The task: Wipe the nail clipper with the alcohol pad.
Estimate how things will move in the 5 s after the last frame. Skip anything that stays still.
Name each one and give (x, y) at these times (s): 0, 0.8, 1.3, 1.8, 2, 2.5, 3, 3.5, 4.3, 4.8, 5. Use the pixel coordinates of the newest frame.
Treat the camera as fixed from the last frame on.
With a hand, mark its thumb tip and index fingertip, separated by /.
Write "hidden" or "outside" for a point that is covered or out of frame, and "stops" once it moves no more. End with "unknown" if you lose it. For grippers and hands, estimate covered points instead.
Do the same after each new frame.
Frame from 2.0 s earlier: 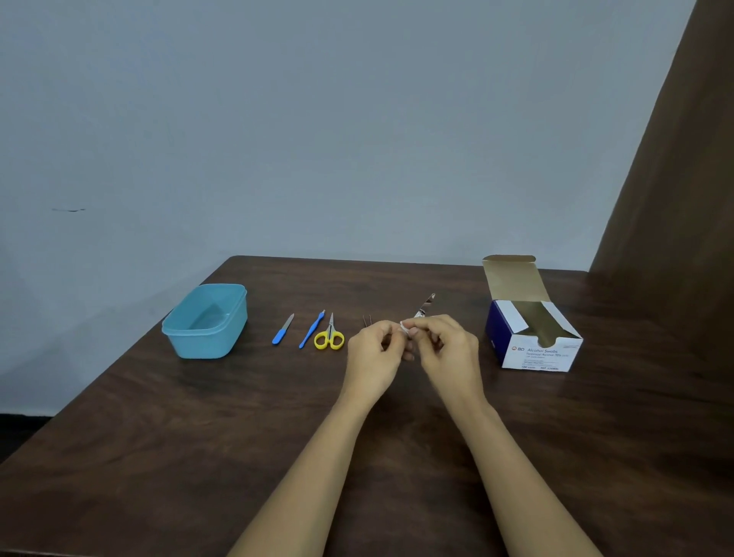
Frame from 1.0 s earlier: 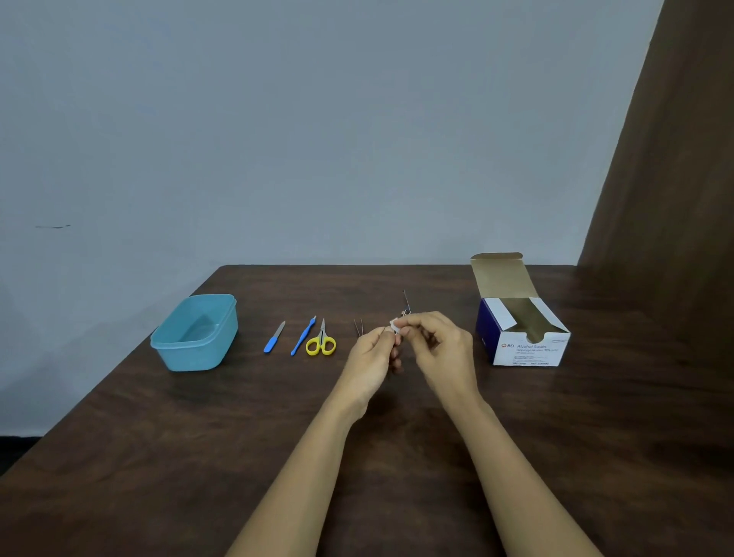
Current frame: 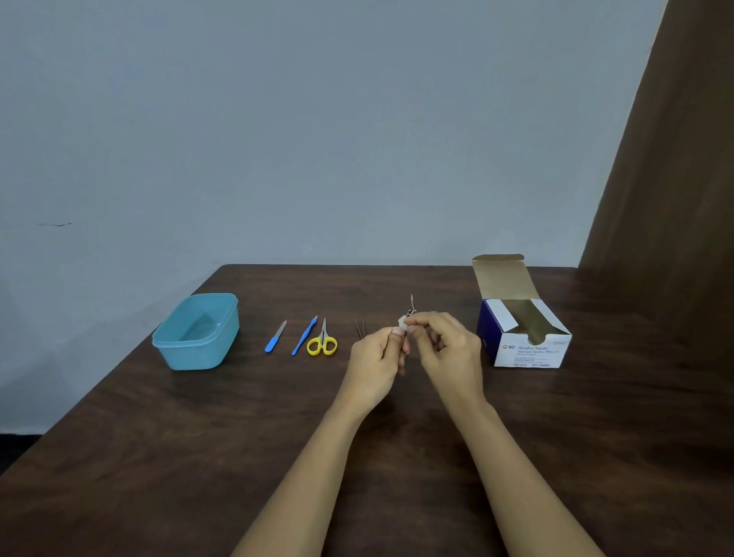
left hand: (397, 325)/(408, 354) (396, 324)/(404, 354) (405, 332)/(413, 359) (404, 334)/(412, 358) (402, 331)/(409, 356) (404, 329)/(409, 358) (400, 328)/(406, 356) (397, 330)/(409, 351) (406, 336)/(415, 350) stops
right hand: (415, 329)/(407, 319) (413, 333)/(405, 323) (429, 324)/(422, 315) (422, 324)/(415, 314) (416, 328)/(410, 316) (414, 329)/(407, 319) (410, 332)/(401, 323) (409, 333)/(399, 325) (417, 328)/(408, 323) (420, 326)/(412, 319) (421, 324)/(413, 318)

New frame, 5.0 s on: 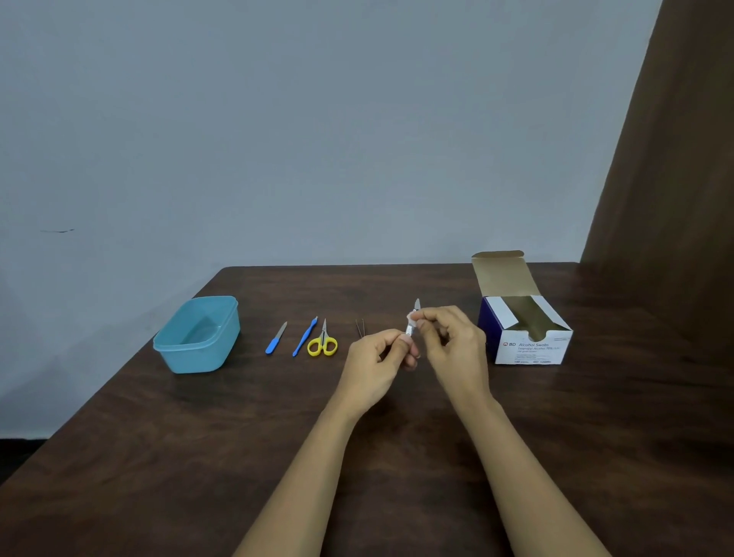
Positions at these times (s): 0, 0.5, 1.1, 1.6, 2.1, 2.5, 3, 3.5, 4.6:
silver nail clipper: (413, 318) (413, 318) (406, 316) (397, 313) (403, 316) (407, 319) (413, 323) stops
small white alcohol pad: (412, 318) (410, 320) (424, 309) (412, 317) (413, 319) (415, 323) (425, 324) stops
left hand: (406, 336)/(417, 354) (404, 336)/(415, 356) (395, 335)/(409, 352) (390, 332)/(397, 344) (395, 333)/(405, 348) (397, 334)/(407, 353) (400, 335)/(409, 358) stops
right hand: (420, 323)/(412, 317) (419, 326)/(411, 318) (432, 314)/(428, 306) (416, 320)/(416, 315) (416, 321)/(416, 314) (416, 323)/(420, 315) (420, 328)/(428, 318) (417, 329)/(432, 316) (417, 331)/(428, 321)

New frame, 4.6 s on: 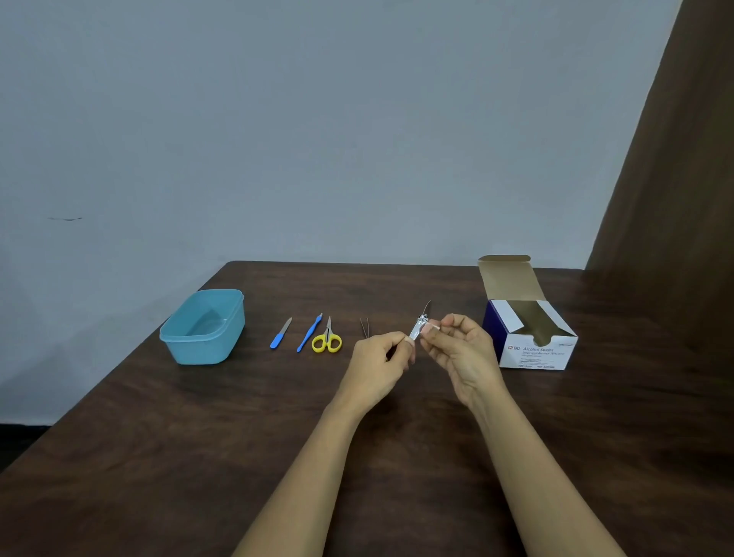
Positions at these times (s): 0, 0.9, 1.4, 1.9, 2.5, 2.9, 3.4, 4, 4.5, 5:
small white alcohol pad: (432, 325) (425, 333) (427, 330) (425, 334) (425, 338) (425, 336) (427, 332) (427, 333) (421, 337) (415, 341)
left hand: (408, 340)/(415, 362) (407, 342)/(409, 366) (409, 344)/(412, 366) (409, 345)/(411, 367) (409, 346)/(411, 369) (408, 346)/(405, 370) (410, 347)/(403, 371) (409, 348)/(404, 374) (406, 348)/(402, 369) (406, 347)/(405, 366)
right hand: (422, 331)/(434, 321) (419, 337)/(426, 324) (422, 335)/(430, 324) (417, 341)/(429, 323) (419, 342)/(436, 337) (417, 339)/(438, 338) (421, 335)/(442, 336) (423, 335)/(444, 336) (417, 339)/(435, 338) (412, 346)/(429, 345)

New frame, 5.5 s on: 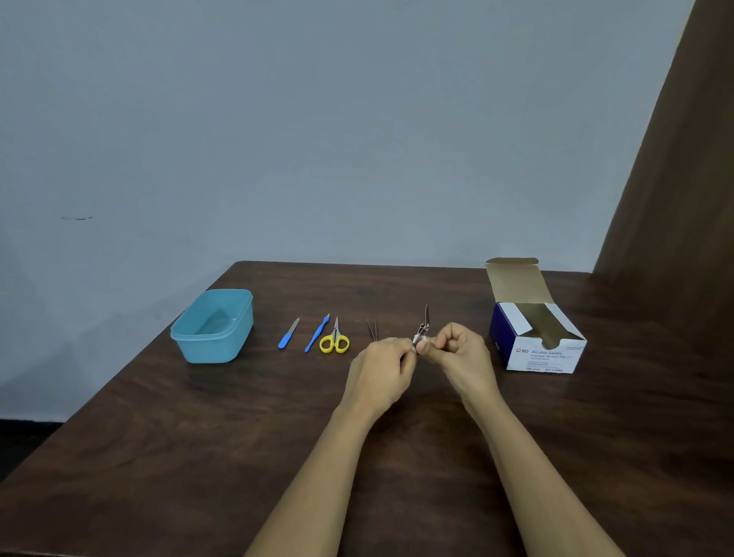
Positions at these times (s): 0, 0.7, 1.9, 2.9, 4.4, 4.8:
silver nail clipper: (422, 331) (421, 327) (424, 324) (414, 316) (430, 325) (423, 321)
small white alcohol pad: (419, 340) (422, 338) (425, 330) (437, 329) (424, 332) (420, 331)
right hand: (416, 344)/(436, 349) (416, 342)/(437, 348) (425, 333)/(439, 335) (440, 337)/(445, 324) (417, 336)/(417, 334) (422, 333)/(413, 328)

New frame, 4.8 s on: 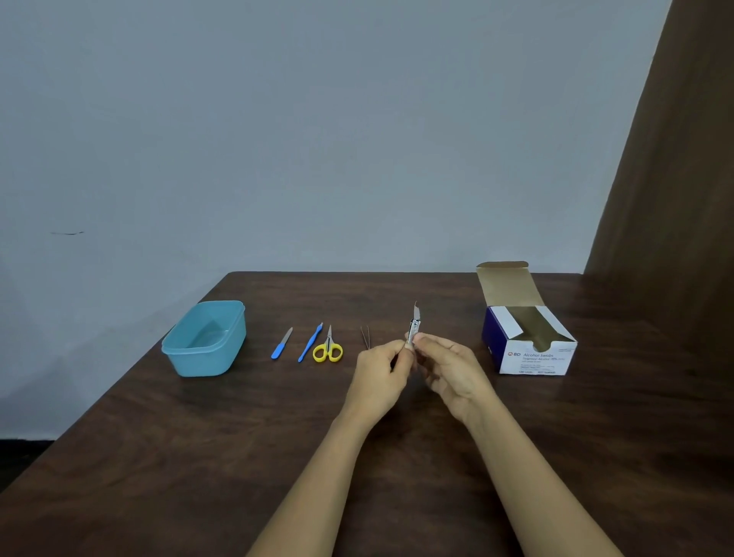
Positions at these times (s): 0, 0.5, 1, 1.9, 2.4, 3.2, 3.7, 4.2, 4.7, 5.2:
silver nail clipper: (414, 327) (413, 329) (421, 330) (412, 330) (419, 329) (416, 330) (416, 327) (414, 326) (408, 330) (398, 337)
small white alcohol pad: (412, 338) (418, 336) (417, 339) (414, 342) (413, 339) (413, 339) (412, 340) (407, 342) (406, 344) (399, 353)
left hand: (407, 348)/(415, 369) (404, 350)/(414, 370) (411, 353)/(415, 375) (405, 350)/(414, 372) (410, 350)/(414, 373) (411, 352)/(419, 371) (411, 348)/(421, 370) (410, 342)/(393, 361) (399, 329)/(412, 340) (397, 330)/(412, 338)
right hand: (413, 340)/(405, 334) (419, 343)/(415, 326) (413, 338)/(423, 328) (415, 347)/(411, 336) (412, 341)/(407, 336) (416, 338)/(404, 341) (413, 340)/(401, 343) (404, 342)/(398, 341) (400, 345)/(392, 347) (394, 350)/(386, 359)

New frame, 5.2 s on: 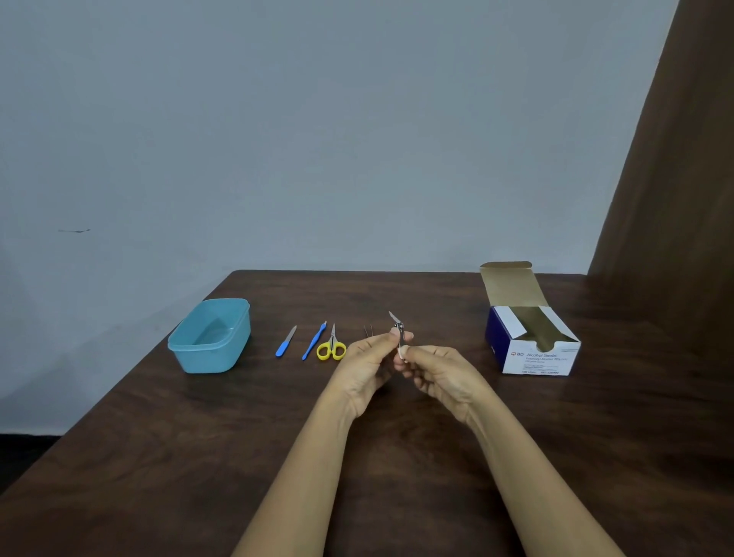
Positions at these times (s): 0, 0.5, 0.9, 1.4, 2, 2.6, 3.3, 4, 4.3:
silver nail clipper: (401, 336) (398, 336) (398, 336) (388, 329) (416, 356) (408, 350) (401, 338) stops
small white alcohol pad: (403, 351) (400, 355) (399, 357) (418, 337) (425, 334) (430, 335) (403, 357) (397, 359) (405, 353)
left hand: (401, 329)/(416, 337) (397, 328)/(411, 335) (397, 328)/(410, 333) (389, 322)/(403, 330) (418, 349)/(428, 362) (415, 337)/(422, 347) (399, 327)/(410, 331) stops
right hand: (397, 349)/(390, 358) (394, 354)/(390, 361) (395, 355)/(389, 359) (420, 340)/(414, 336) (422, 335)/(408, 338) (427, 334)/(424, 331) (400, 358)/(394, 359) (396, 354)/(391, 355) (397, 348)/(393, 355)

